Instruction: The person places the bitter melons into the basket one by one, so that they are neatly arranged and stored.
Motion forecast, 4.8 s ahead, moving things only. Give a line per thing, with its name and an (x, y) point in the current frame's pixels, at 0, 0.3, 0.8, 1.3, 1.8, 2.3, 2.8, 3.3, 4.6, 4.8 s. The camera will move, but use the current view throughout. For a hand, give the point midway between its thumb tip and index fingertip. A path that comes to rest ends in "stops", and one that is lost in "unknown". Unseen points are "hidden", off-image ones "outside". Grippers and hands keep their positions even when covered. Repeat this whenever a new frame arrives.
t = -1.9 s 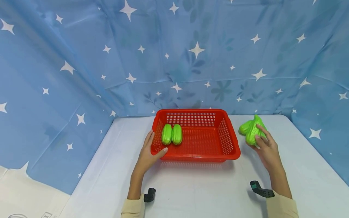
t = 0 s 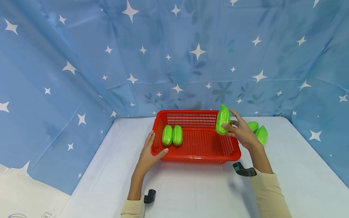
green bitter melon: (222, 121) (212, 124) (200, 127) (195, 128) (193, 129) (192, 133) (192, 135) (190, 135) (187, 135) (186, 135)
right hand: (230, 116) (217, 119) (203, 122) (197, 123) (195, 125) (193, 129) (193, 132) (191, 131) stops

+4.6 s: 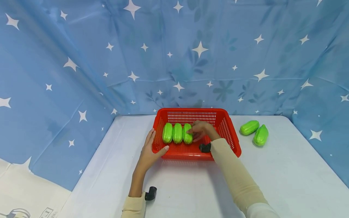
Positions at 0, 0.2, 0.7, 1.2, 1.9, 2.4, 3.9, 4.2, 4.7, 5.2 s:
right hand: (190, 131) (190, 131) (190, 132) (190, 131) (190, 130) (191, 130) (238, 111) (266, 122) (275, 134) (269, 135)

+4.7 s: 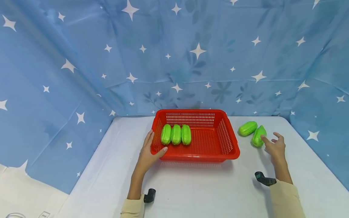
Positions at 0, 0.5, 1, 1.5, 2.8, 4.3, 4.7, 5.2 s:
green bitter melon: (258, 136) (259, 136) (261, 135) (261, 135) (267, 126) (245, 121) (240, 118) (226, 115)
right hand: (273, 134) (267, 136) (265, 137) (268, 139) (266, 126) (252, 117) (248, 114) (232, 110)

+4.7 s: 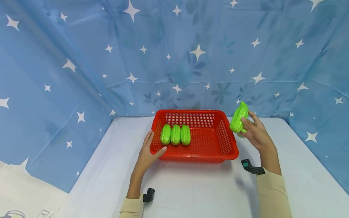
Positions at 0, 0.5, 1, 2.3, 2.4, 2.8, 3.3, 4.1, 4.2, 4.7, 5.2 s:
green bitter melon: (239, 118) (224, 115) (211, 120) (198, 134) stops
right hand: (247, 114) (231, 110) (217, 113) (199, 132) stops

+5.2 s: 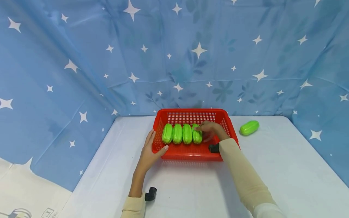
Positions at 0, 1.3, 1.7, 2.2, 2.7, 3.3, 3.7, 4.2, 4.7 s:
green bitter melon: (249, 128) (249, 128) (249, 128) (250, 127) (251, 126) (253, 124) (253, 124) (253, 122) (255, 113)
right hand: (199, 130) (248, 114) (260, 125) (255, 126) (256, 128) (258, 128) (259, 126) (257, 122) (260, 113)

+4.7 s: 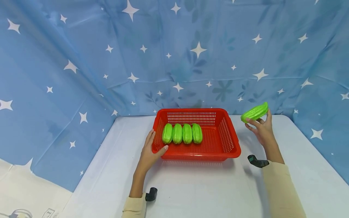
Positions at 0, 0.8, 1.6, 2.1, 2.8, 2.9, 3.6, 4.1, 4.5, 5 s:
green bitter melon: (255, 113) (220, 117) (209, 131) (207, 134) stops
right hand: (260, 112) (223, 115) (211, 130) (210, 133) (209, 135) (209, 135) (209, 133) (210, 132) (214, 126) (228, 127)

